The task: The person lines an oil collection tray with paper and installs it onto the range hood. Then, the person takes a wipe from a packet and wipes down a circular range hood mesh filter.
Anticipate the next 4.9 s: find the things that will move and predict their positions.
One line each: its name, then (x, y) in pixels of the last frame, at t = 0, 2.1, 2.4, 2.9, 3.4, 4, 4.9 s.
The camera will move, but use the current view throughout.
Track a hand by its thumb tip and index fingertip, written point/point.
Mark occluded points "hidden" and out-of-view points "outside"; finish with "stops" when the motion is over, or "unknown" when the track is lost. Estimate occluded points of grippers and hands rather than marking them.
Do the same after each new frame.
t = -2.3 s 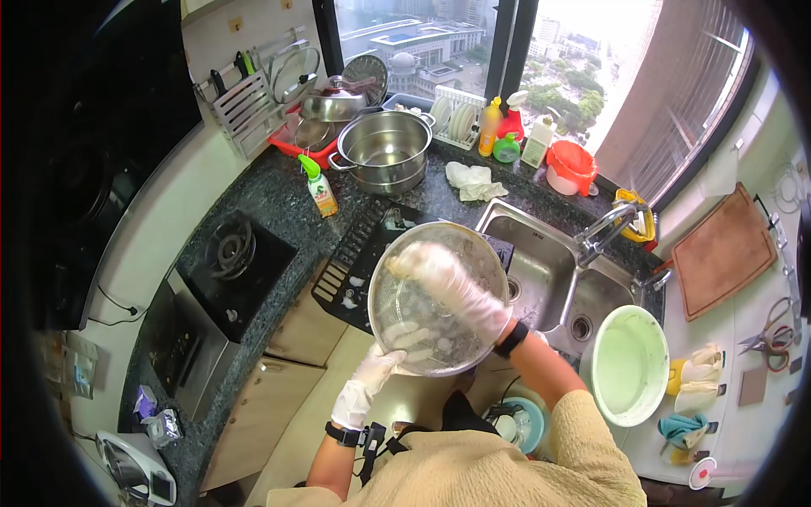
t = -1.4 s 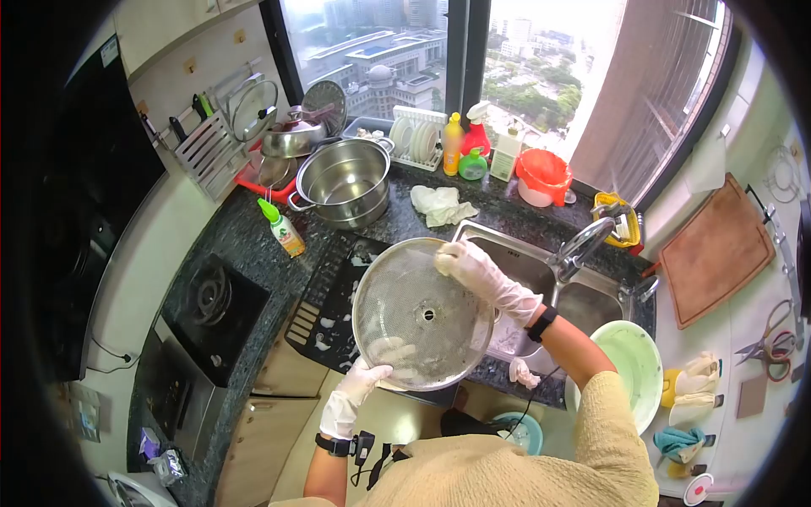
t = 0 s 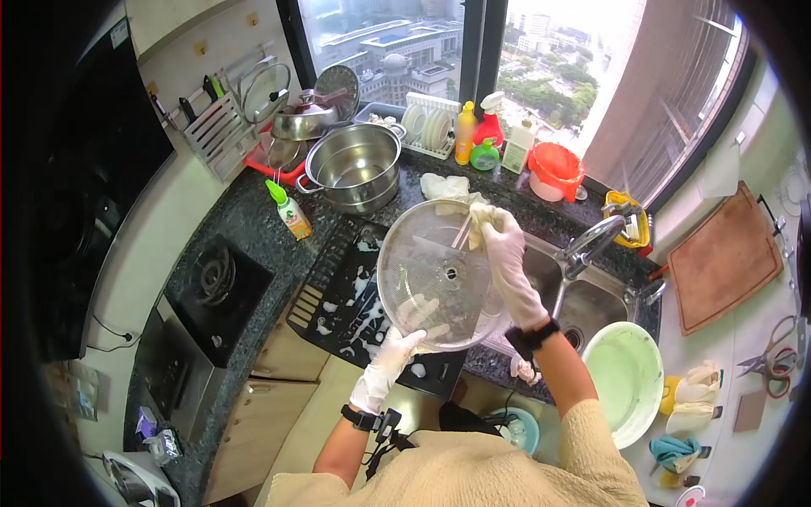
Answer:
round metal mesh filter: (445, 274) (415, 292) (430, 309) (416, 306) (401, 304) (425, 336) (423, 345)
crumpled brown-stained wipe: (479, 223) (471, 269) (423, 237) (447, 258) (452, 280) (401, 272) (434, 274)
left hand: (426, 335)/(423, 298) (383, 355)/(385, 310) (392, 362)/(400, 323) (376, 359)/(385, 322) (361, 354)/(368, 321) (369, 374)/(387, 340) (387, 396)/(393, 357)
right hand: (476, 224)/(471, 220) (469, 271)/(472, 270) (428, 252)/(422, 247) (452, 265)/(445, 263) (459, 290)/(457, 293) (411, 284)/(407, 284) (435, 275)/(431, 273)

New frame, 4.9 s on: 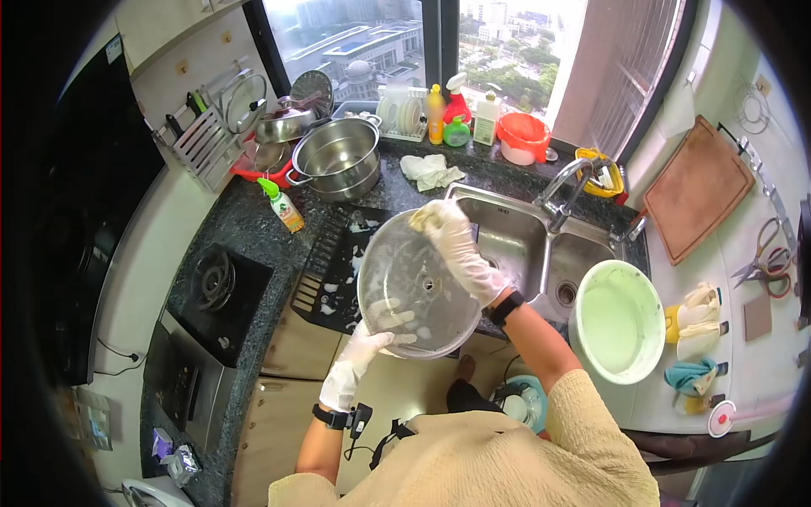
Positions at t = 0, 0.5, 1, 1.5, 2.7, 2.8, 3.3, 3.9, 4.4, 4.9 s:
round metal mesh filter: (423, 284) (382, 260) (358, 280) (286, 338) outside outside outside outside (205, 505) (198, 459)
crumpled brown-stained wipe: (423, 218) (470, 281) (534, 292) hidden hidden hidden hidden hidden hidden hidden
white wet wipe: hidden hidden hidden hidden hidden hidden hidden hidden (138, 466) (168, 459)
left hand: (397, 338)/(397, 302) (366, 320)/(356, 287) (349, 337)/(337, 305) (290, 400)/(280, 376) outside outside outside outside outside (218, 496)/(212, 482)
right hand: (425, 219)/(421, 217) (485, 295)/(481, 287) (539, 305)/(536, 298) (500, 332)/(503, 329) (179, 463)/(181, 461) (174, 464)/(176, 462) (177, 467)/(177, 464) (170, 466)/(172, 463) (129, 452)/(130, 454) (193, 472)/(167, 461)

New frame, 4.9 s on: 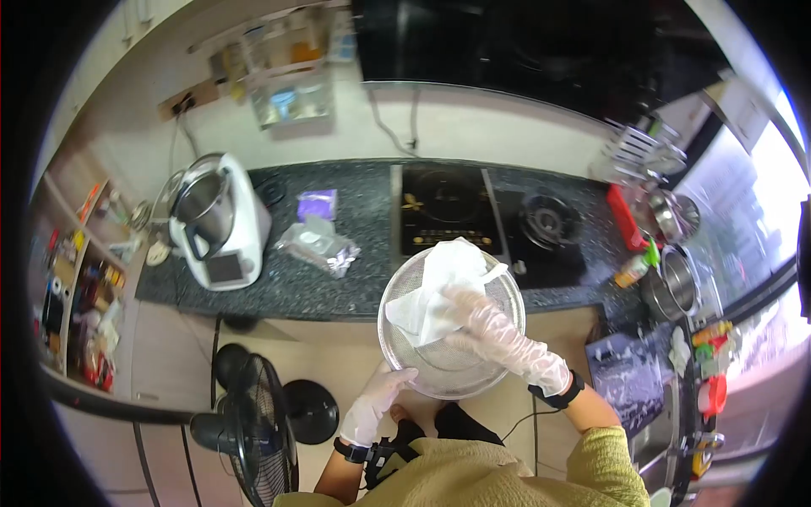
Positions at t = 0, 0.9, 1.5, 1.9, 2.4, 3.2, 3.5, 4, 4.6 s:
round metal mesh filter: (452, 326) (637, 395) (664, 405) (663, 391) (674, 398) (662, 370) (666, 399) (670, 402) (672, 405)
white wet wipe: (440, 290) (655, 386) (682, 406) (658, 425) (692, 390) (680, 434) (672, 405) (696, 395) (705, 385)
left hand: (416, 371)/(416, 348) (619, 376)/(617, 378) (669, 369)/(664, 368) (662, 357)/(659, 355) (686, 361)/(682, 361) (658, 338)/(656, 336) (656, 363)/(653, 358) (664, 377)/(662, 374) (670, 373)/(667, 375)
right hand: (450, 337)/(444, 293) (652, 401)/(659, 384) (683, 408)/(685, 398) (659, 426)/(655, 419) (695, 390)/(697, 385) (691, 441)/(685, 428) (688, 412)/(698, 408) (690, 398)/(697, 396) (699, 391)/(709, 383)

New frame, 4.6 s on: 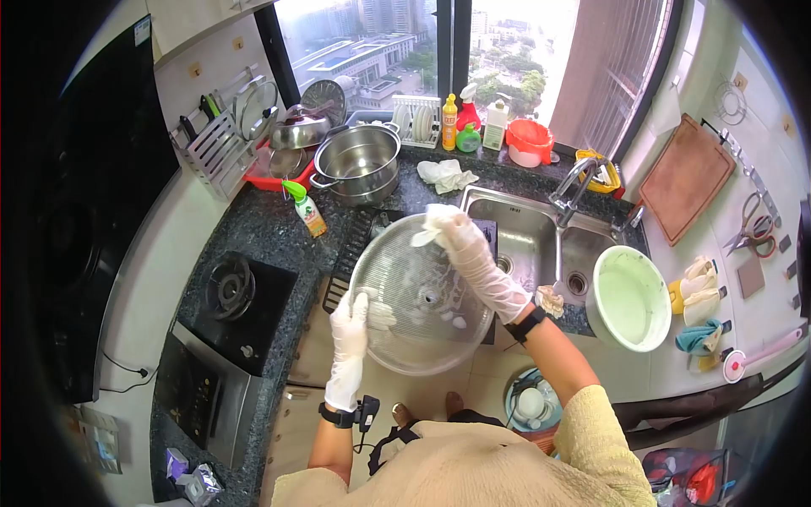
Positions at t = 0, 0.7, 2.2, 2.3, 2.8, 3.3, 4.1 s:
round metal mesh filter: (423, 295) (408, 271) (429, 272) (422, 279) (445, 343) (429, 303) (438, 301)
white wet wipe: (433, 224) (420, 344) (442, 330) (463, 328) (431, 270) (453, 292) (434, 293)
left hand: (362, 295)/(371, 292) (343, 276)/(344, 269) (385, 304)/(378, 288) (370, 305)/(368, 289) (408, 311)/(420, 297) (383, 283)/(392, 272) (395, 287)/(402, 275)
right hand: (438, 234)/(432, 218) (434, 352)/(426, 348) (451, 350)/(441, 345) (476, 346)/(466, 343) (459, 278)/(451, 278) (478, 292)/(464, 288) (444, 295)/(439, 288)

